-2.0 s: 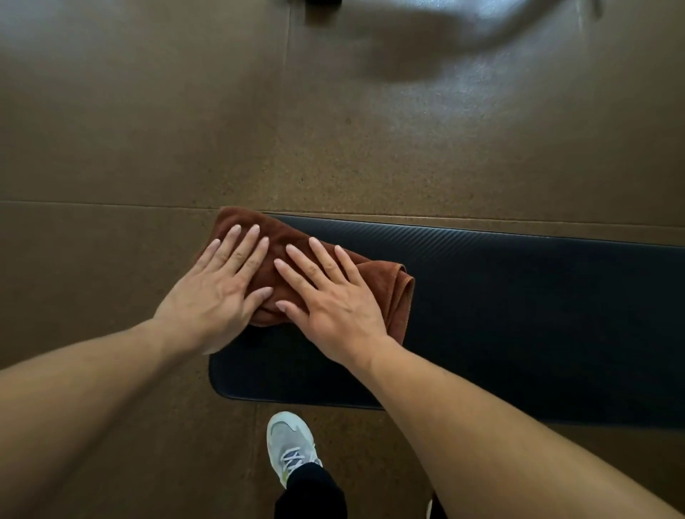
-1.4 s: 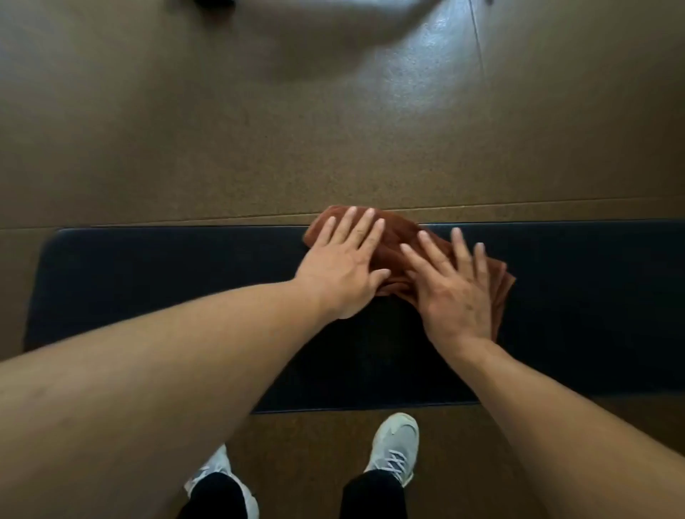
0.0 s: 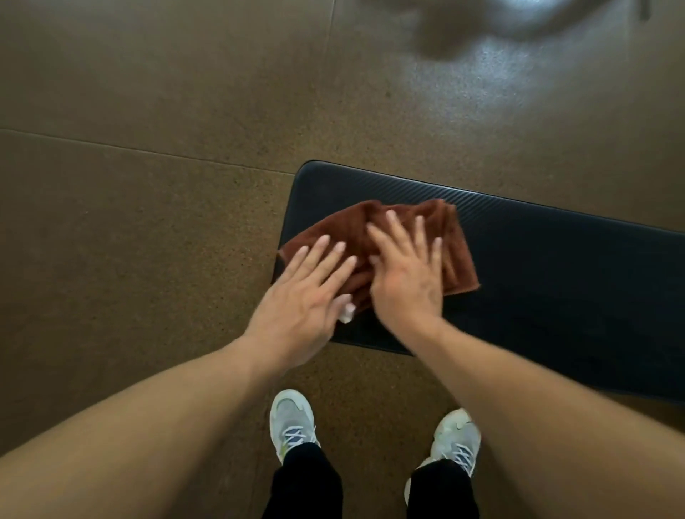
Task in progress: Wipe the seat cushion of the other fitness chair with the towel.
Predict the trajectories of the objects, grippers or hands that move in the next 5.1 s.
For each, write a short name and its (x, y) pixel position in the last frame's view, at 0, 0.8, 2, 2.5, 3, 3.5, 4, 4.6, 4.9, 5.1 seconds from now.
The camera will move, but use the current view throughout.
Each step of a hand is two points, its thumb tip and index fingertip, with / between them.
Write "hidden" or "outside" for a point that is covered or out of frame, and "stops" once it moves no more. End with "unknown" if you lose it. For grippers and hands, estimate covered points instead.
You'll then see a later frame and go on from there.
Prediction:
brown towel: (375, 251) (322, 218) (325, 285) (578, 337) outside (413, 274) outside (546, 308) (307, 260) (300, 208)
left hand: (345, 295)/(348, 258) (234, 295)/(243, 256) (257, 296)/(252, 250) (448, 316)/(440, 268) (481, 344)/(464, 293) (310, 330)/(305, 294) (523, 324)/(500, 275) (360, 329)/(357, 286) (230, 313)/(209, 269) (217, 303)/(194, 263)
right hand: (378, 258)/(371, 226) (266, 248)/(272, 220) (297, 334)/(288, 303) (544, 362)/(532, 330) (680, 328)/(683, 313) (394, 297)/(379, 269) outside (509, 307)/(510, 285) (280, 302)/(272, 280) (271, 232)/(265, 215)

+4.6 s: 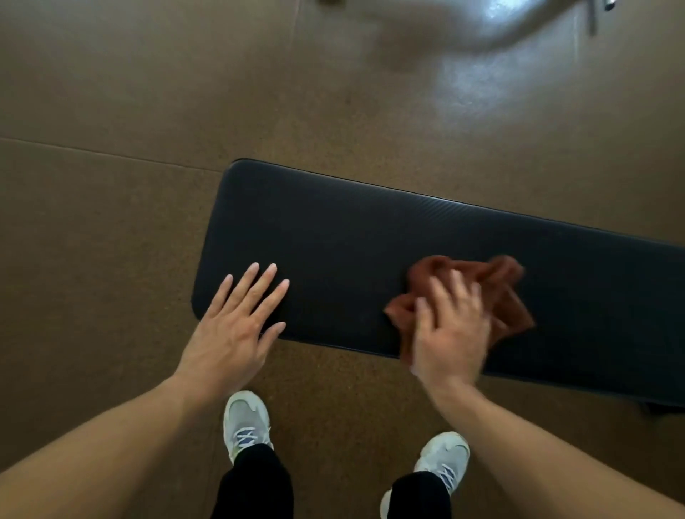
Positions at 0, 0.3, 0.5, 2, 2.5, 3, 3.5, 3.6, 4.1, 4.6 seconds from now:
brown towel: (458, 300) (229, 255) (225, 205) (570, 288) (417, 243) (307, 202) (280, 286) (349, 281) outside (582, 241)
left hand: (278, 322)/(280, 281) (146, 306)/(129, 264) (134, 297)/(117, 259) (374, 280)/(310, 236) (358, 298)/(321, 233) (183, 370)/(157, 329) (214, 332)/(178, 321) (260, 311)/(219, 296) (542, 306)/(500, 271) (443, 409)/(434, 360)
right hand: (423, 299)/(430, 279) (198, 296)/(195, 275) (193, 228)/(192, 212) (535, 280)/(552, 254) (380, 255)/(372, 226) (266, 199)/(268, 175) (271, 341)/(247, 318) (333, 320)/(313, 295) outside (556, 226)/(555, 210)

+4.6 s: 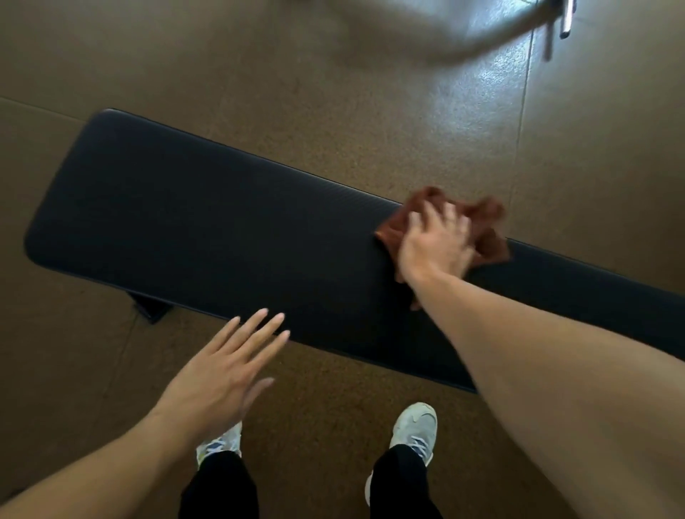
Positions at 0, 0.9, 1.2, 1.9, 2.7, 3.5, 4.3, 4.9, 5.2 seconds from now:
brown towel: (442, 233) (549, 294) (520, 347) (99, 226) (126, 234) (407, 311) (434, 314) (430, 313) (444, 281)
left hand: (271, 379)/(279, 332) (340, 323)/(300, 280) (308, 354)/(302, 306) (59, 342)/(28, 299) (58, 339)/(44, 297) (399, 334)/(383, 292) (385, 338)/(393, 303) (380, 257)/(369, 276) (387, 189)/(372, 195)
right hand: (415, 215)/(425, 201) (521, 287)/(533, 267) (484, 338)/(503, 325) (88, 284)/(64, 256) (93, 291)/(88, 242) (502, 312)/(534, 301) (493, 349)/(522, 324) (514, 312)/(496, 304) (545, 208)/(536, 212)

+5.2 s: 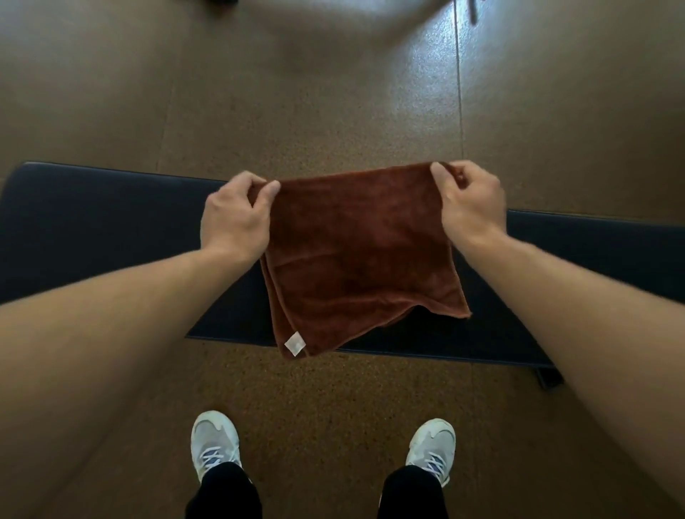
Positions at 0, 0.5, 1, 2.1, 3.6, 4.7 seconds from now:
brown towel: (359, 255) (348, 262) (347, 267) (288, 265) (531, 277) (277, 276)
left hand: (276, 179)/(270, 188) (325, 323)/(295, 329) (288, 327)/(270, 347) (285, 256)/(272, 213) (377, 304)/(349, 265) (202, 354)/(174, 319)
right hand: (434, 164)/(432, 170) (418, 274)/(432, 293) (401, 273)/(419, 278) (273, 330)/(262, 310) (506, 247)/(509, 221) (249, 291)/(235, 263)

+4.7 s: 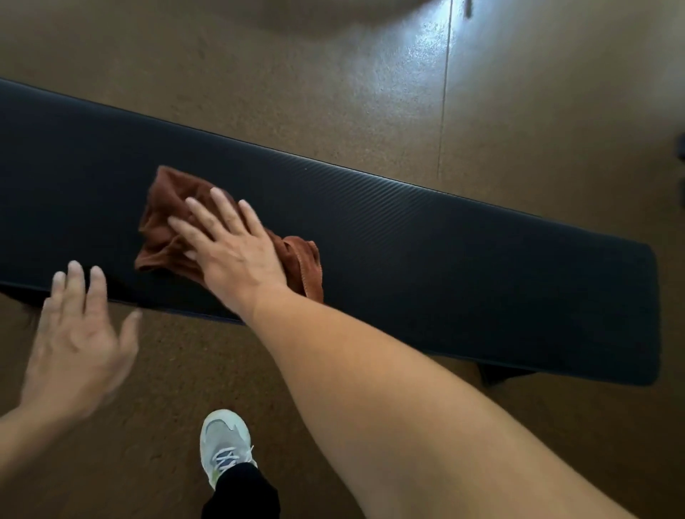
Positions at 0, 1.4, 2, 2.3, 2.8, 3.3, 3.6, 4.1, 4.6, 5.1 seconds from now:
brown towel: (225, 241) (605, 258) (639, 325) (506, 328) (421, 300) (651, 353) (638, 338) (301, 283) (179, 242) (431, 283)
left hand: (124, 320)/(93, 276) (478, 307)/(475, 268) (495, 322)/(487, 278) (365, 363)/(358, 312) (333, 364)/(318, 312) (478, 364)/(442, 294) (454, 371)/(459, 301) (95, 371)/(87, 293) (55, 373)/(36, 294) (145, 334)/(111, 256)
right hand: (188, 252)/(175, 219) (592, 234)/(587, 213) (626, 331)/(623, 313) (471, 337)/(467, 308) (394, 313)/(381, 280) (670, 343)/(682, 334) (621, 346)/(629, 330) (263, 286)/(272, 254) (142, 264)/(135, 228) (406, 277)/(424, 261)

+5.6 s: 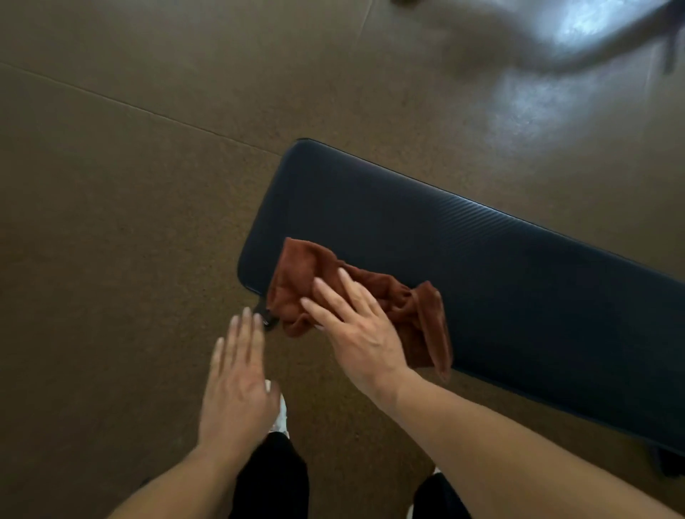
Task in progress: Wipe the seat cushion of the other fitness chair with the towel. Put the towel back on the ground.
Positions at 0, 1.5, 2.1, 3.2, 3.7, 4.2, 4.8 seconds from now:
brown towel: (359, 302) (477, 325) (405, 338) (243, 415) outside outside outside
left hand: (276, 381)/(249, 314) (319, 401)/(316, 374) (346, 335)/(351, 342) (223, 405)/(217, 399) outside outside outside
right hand: (333, 327)/(308, 296) (447, 330)/(457, 302) (404, 354)/(405, 336) (263, 424)/(230, 431) outside outside outside

